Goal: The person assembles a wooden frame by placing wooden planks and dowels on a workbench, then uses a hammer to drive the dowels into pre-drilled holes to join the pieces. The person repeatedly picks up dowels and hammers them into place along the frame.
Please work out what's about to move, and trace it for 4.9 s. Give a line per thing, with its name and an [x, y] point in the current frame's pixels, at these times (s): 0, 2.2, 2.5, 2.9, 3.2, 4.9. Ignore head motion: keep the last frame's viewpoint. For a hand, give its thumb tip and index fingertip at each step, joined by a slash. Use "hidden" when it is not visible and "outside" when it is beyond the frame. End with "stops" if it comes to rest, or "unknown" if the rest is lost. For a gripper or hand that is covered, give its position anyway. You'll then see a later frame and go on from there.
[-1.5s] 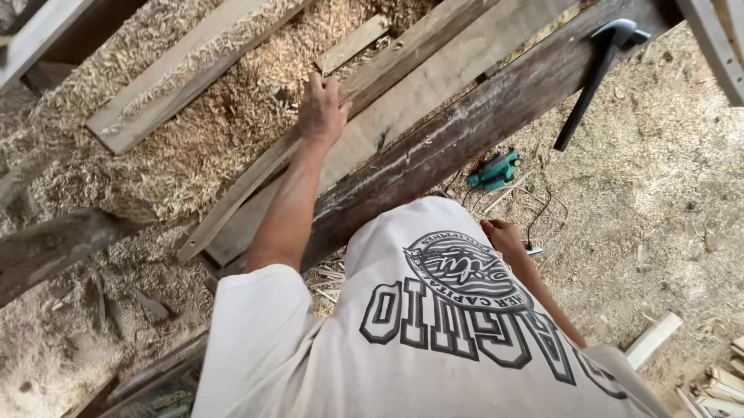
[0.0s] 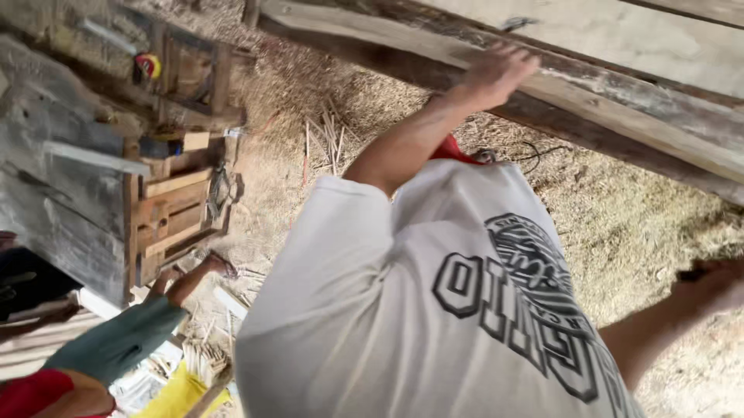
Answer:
curved wooden plank with drilled holes: [546, 88] hidden hidden [447, 89] [447, 89] hidden
green electric planer: hidden hidden [490, 191] [539, 231] [645, 264] [723, 172]
left hand: [529, 63]/[540, 58] [395, 195]/[391, 152] [400, 196]/[396, 153] [410, 182]/[398, 161] [405, 123]/[399, 137] unknown

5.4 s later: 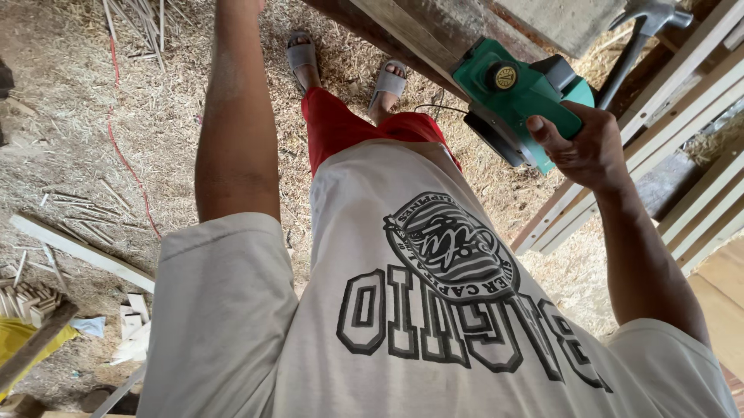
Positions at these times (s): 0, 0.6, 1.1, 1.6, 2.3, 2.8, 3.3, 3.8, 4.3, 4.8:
curved wooden plank with drilled holes: hidden outside outside [499, 18] outside outside outside outside outside outside
green electric planer: [523, 102] outside outside outside outside outside outside outside outside outside
right hand: [531, 123]/[551, 144] [440, 11]/[476, 54] outside outside outside unknown

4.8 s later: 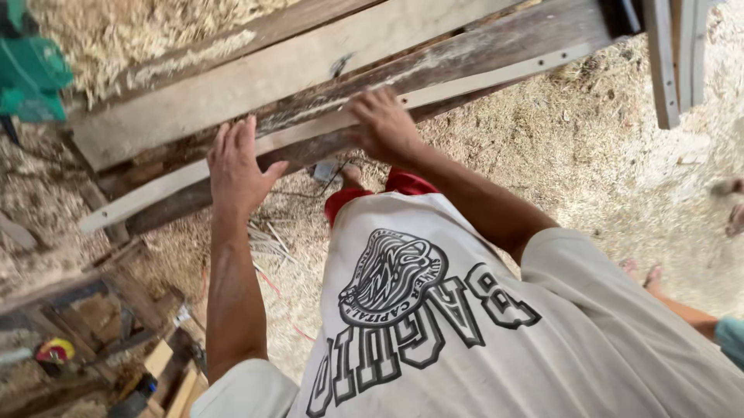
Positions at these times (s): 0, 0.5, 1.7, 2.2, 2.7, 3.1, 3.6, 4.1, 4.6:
curved wooden plank with drilled holes: [331, 122] [347, 99] hidden hidden hidden hidden hidden hidden hidden
bunch of wooden dowels: hidden hidden hidden hidden hidden [281, 240] [287, 252] [299, 239] [304, 243]
left hand: [280, 161]/[242, 114] [315, 218]/[305, 209] [386, 395]/[385, 399] [288, 279]/[289, 280] [286, 266]/[279, 263] [285, 262]/[282, 260] [287, 266]/[289, 261] [297, 263]/[295, 261] [300, 261]/[297, 260]
right hand: [347, 137]/[347, 112] [425, 197]/[425, 189] [392, 322]/[398, 322] [300, 250]/[306, 251] [271, 228]/[268, 221] [284, 245]/[285, 244] [299, 255]/[290, 258] [306, 249]/[304, 246] [307, 250]/[302, 249]

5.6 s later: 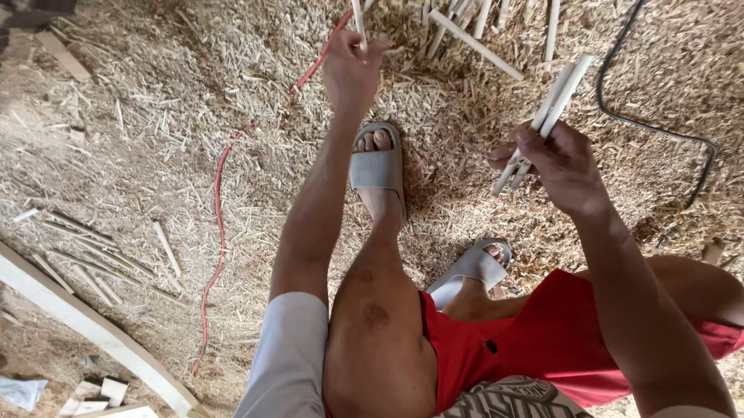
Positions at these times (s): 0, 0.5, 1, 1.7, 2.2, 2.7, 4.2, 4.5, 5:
bunch of wooden dowels: [543, 122] [542, 129] [575, 140] [591, 147] [618, 138] [591, 141] [597, 144] [599, 144] [630, 135]
single wooden dowel: hidden hidden hidden outside [529, 74] [558, 125] hidden hidden hidden
left hand: [387, 45]/[368, 47] [481, 157]/[485, 158] outside/[467, 4] [477, 14]/[472, 12] [517, 120]/[530, 114] [530, 181]/[525, 176] [444, 34]/[447, 32] [470, 76]/[470, 78] [504, 135]/[501, 134]
right hand: [521, 136]/[507, 145] [534, 149]/[526, 145] [561, 135]/[550, 140] [576, 144]/[563, 142] [599, 146]/[595, 115] [575, 158]/[569, 151] [583, 154]/[577, 125] [587, 152]/[580, 123] [597, 150]/[617, 124]

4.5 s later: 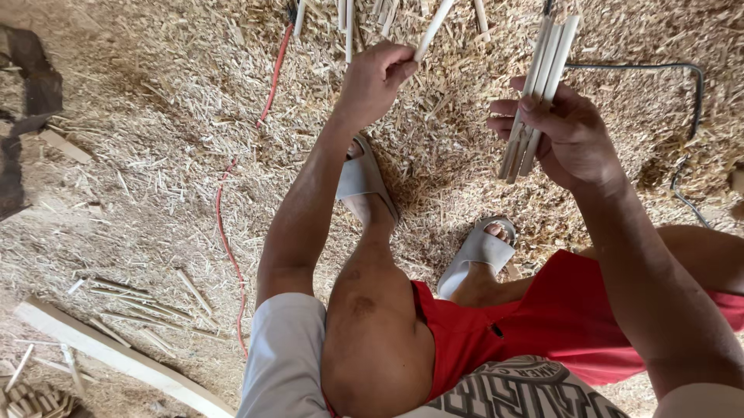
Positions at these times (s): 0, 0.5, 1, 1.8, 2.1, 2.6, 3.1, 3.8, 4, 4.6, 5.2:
bunch of wooden dowels: [537, 98] [548, 81] [534, 193] outside hidden hidden hidden hidden hidden hidden hidden
left hand: [412, 64]/[414, 66] [450, 112]/[449, 113] [502, 249]/[498, 214] unknown
right hand: [527, 108]/[513, 82] [525, 105]/[529, 74] [529, 202]/[501, 196] outside unknown

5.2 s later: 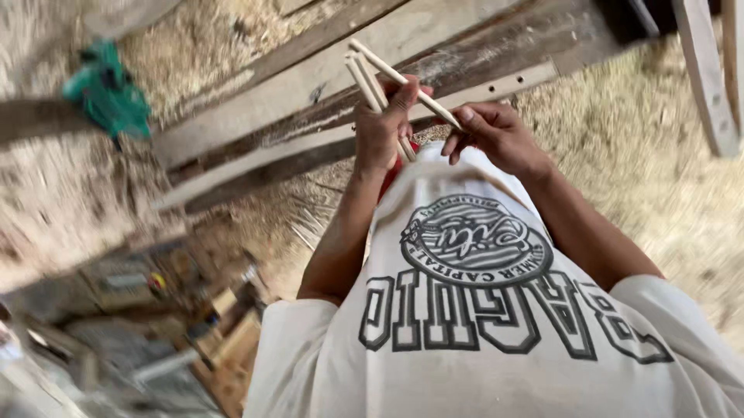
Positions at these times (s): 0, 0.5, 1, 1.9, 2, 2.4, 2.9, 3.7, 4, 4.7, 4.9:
black-handled claw hammer: [643, 16] [643, 16] [643, 16] [643, 16] [643, 16] [643, 16] [643, 16] [643, 16] outside outside [714, 15]
bunch of wooden dowels: [380, 107] [344, 222] [324, 284] [325, 273] [325, 272] [325, 266] [321, 273] [354, 231] [403, 189] [410, 125] [421, 99]
left hand: [413, 83]/[418, 82] [353, 211]/[359, 212] [328, 283]/[329, 286] unknown
right hand: [465, 109]/[443, 124] [387, 214]/[390, 217] [393, 230]/[397, 225] [381, 262]/[382, 259] [383, 263]/[384, 261] [378, 272]/[381, 269] [315, 259]/[318, 256] [490, 145]/[480, 142] outside outside [654, 39]/[643, 58]

